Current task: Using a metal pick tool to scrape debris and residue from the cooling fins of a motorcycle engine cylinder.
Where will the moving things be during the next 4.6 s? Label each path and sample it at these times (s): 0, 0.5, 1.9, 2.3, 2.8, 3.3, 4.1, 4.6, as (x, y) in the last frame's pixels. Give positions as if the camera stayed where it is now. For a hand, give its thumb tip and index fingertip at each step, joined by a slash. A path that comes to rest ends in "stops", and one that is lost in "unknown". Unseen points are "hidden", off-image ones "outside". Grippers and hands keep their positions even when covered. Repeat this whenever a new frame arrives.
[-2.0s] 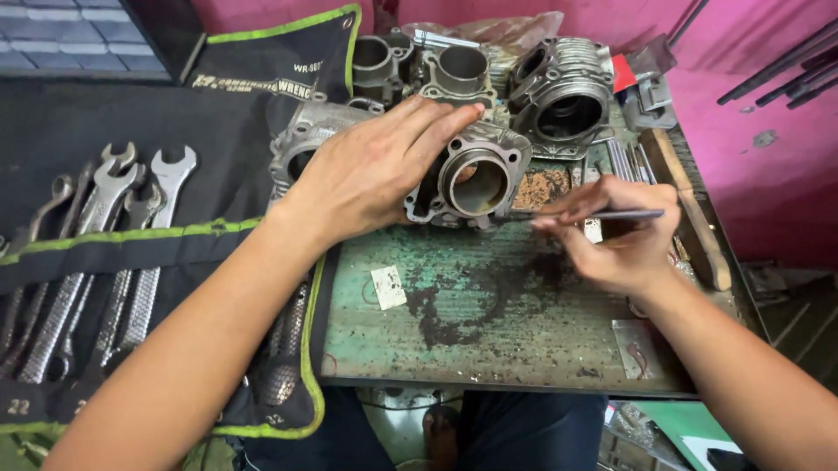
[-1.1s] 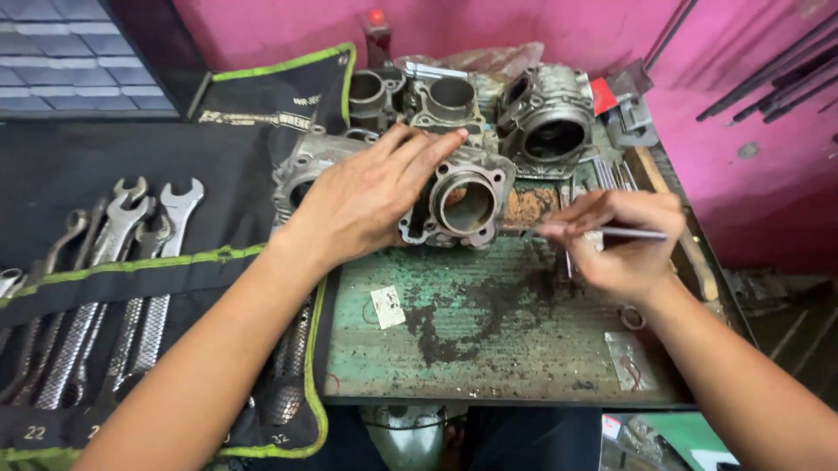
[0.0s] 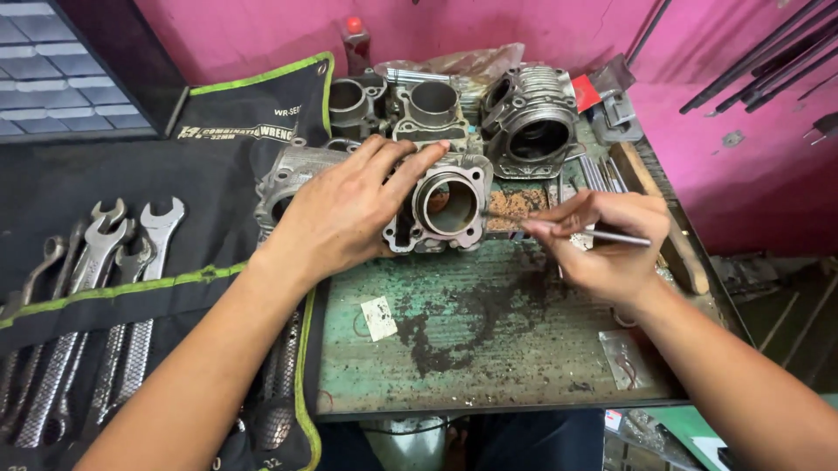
thin metal pick tool: (566, 228) (553, 248) (572, 196) (590, 181) (576, 192) (568, 222) (552, 221) (593, 186)
left hand: (364, 228)/(437, 141) (355, 217)/(440, 148) (371, 230)/(441, 143) (378, 246)/(432, 151) (373, 207)/(438, 149) (357, 202)/(436, 157) (354, 203)/(438, 167) (369, 223)/(440, 167)
right hand: (523, 228)/(555, 240) (510, 250)/(539, 263) (532, 204)/(560, 203) (550, 183)/(582, 187) (535, 194)/(571, 201) (528, 241)/(565, 242) (521, 232)/(548, 240) (548, 186)/(584, 197)

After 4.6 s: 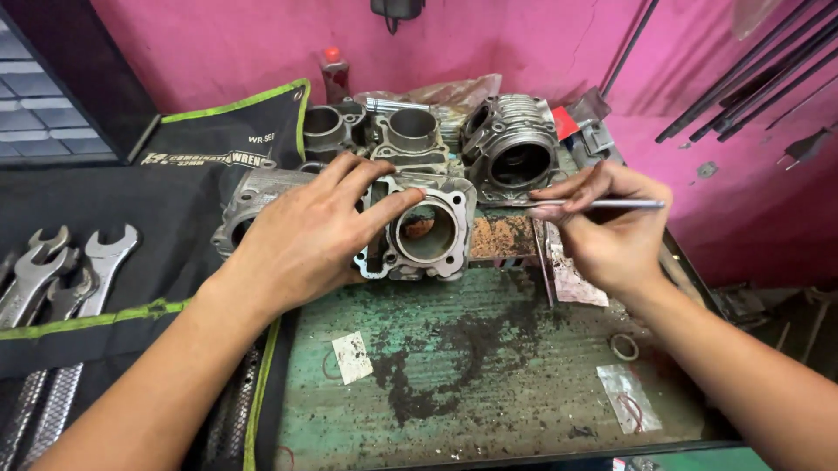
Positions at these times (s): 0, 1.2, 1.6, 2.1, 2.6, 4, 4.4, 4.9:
finned engine cylinder: (416, 226) (415, 225) (414, 227) (413, 228) (413, 228) (459, 258) (444, 262) (437, 261)
thin metal pick tool: (577, 203) (546, 236) (547, 230) (565, 209) (567, 198) (573, 211) (555, 226) (549, 278)
left hand: (339, 250)/(415, 187) (404, 289)/(411, 185) (397, 291)/(406, 192) (396, 293)/(405, 192) (396, 291)/(404, 189) (456, 301)/(498, 202) (385, 274)/(466, 225) (397, 337)/(468, 218)
right hand: (531, 205)/(570, 215) (511, 252)/(539, 249) (516, 253)/(545, 247) (516, 217)/(550, 226) (527, 207)/(552, 209) (550, 229)/(579, 218) (523, 247)/(549, 238) (501, 292)/(512, 300)

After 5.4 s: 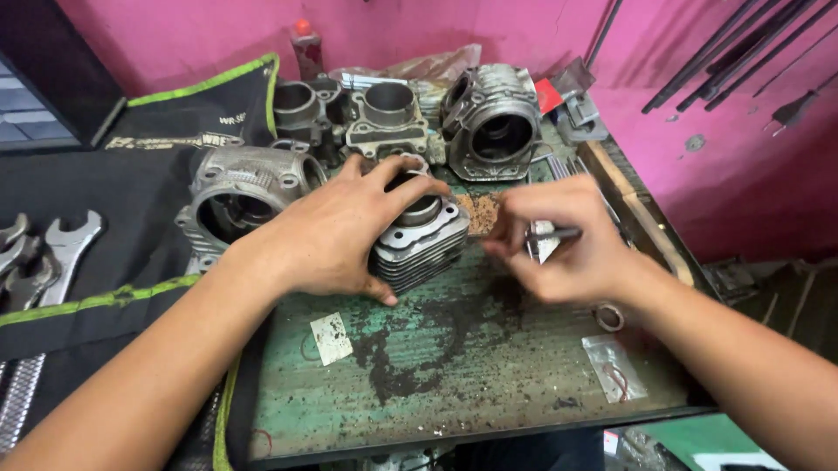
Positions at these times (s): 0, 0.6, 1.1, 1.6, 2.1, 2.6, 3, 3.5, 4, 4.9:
finned engine cylinder: (416, 234) (416, 234) (416, 228) (419, 225) (428, 232) (433, 233) (430, 225) (431, 225) (416, 219) (414, 222)
thin metal pick tool: (526, 237) (499, 241) (524, 221) (519, 218) (539, 205) (545, 190) (546, 187) (547, 190) (554, 179) (567, 228)
left hand: (388, 316)/(448, 191) (371, 299)/(444, 186) (381, 294)/(438, 172) (400, 303)/(395, 212) (413, 311)/(411, 190) (430, 275)/(416, 225) (441, 298)/(428, 191) (415, 300)/(431, 160) (415, 309)/(431, 165) (413, 307)/(426, 173)
right hand: (488, 242)/(522, 265) (475, 258)/(498, 272) (487, 236)/(524, 245) (482, 246)/(519, 241) (495, 232)/(537, 231) (523, 193)/(566, 179) (522, 194)/(566, 181) (524, 195)/(565, 183) (530, 184)/(570, 172) (516, 215)/(571, 247)

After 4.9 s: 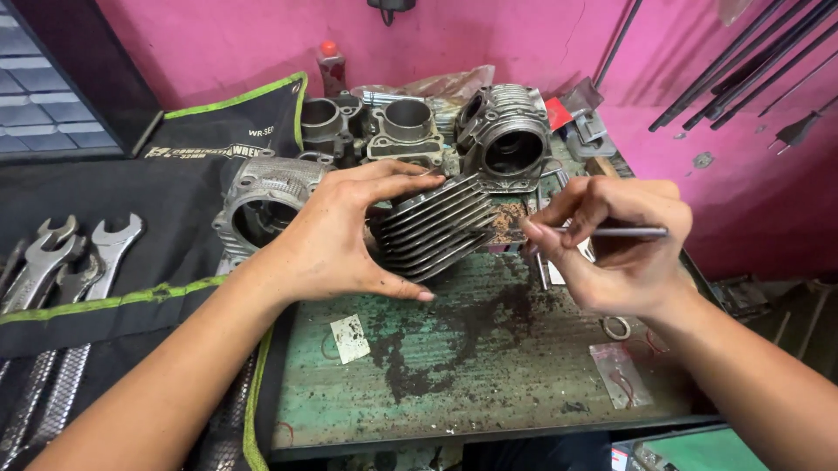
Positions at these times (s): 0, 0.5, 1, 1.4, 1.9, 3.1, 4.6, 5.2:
thin metal pick tool: (574, 233) (588, 235) (561, 207) (540, 193) (514, 207) (523, 222) (553, 212) (550, 210)
left hand: (430, 305)/(445, 182) (435, 304)/(447, 181) (424, 293)/(446, 182) (431, 303)/(448, 190) (428, 300)/(443, 184) (404, 287)/(436, 181) (406, 296)/(435, 185) (413, 308)/(436, 188)
right hand: (527, 221)/(578, 251) (545, 220)/(574, 254) (517, 208)/(559, 228) (476, 213)/(533, 217) (480, 214)/(520, 212) (474, 228)/(516, 238) (503, 203)/(529, 234) (500, 204)/(541, 224)

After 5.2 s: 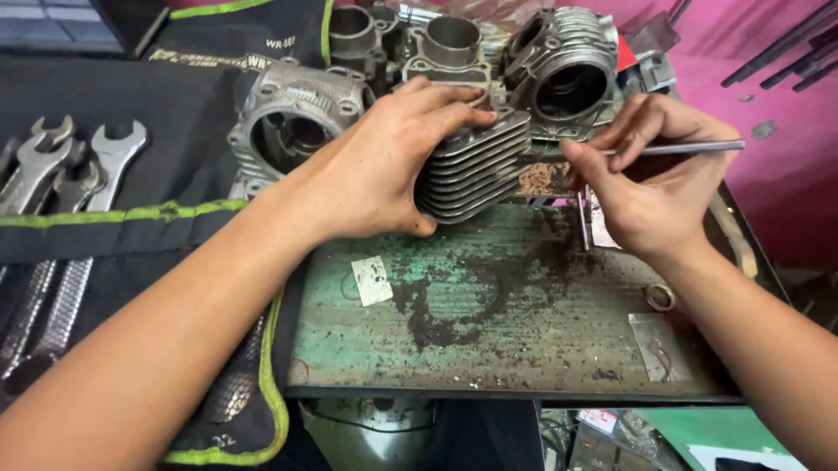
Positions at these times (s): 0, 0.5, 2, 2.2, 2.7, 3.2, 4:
thin metal pick tool: (628, 152) (620, 149) (562, 216) (611, 195) (591, 201) (583, 179) (610, 172)
right hand: (566, 140)/(613, 169) (556, 139)/(595, 175) (494, 200)/(544, 234) (551, 170)/(577, 209) (521, 197)/(575, 225) (531, 177)/(579, 199) (554, 144)/(594, 193)

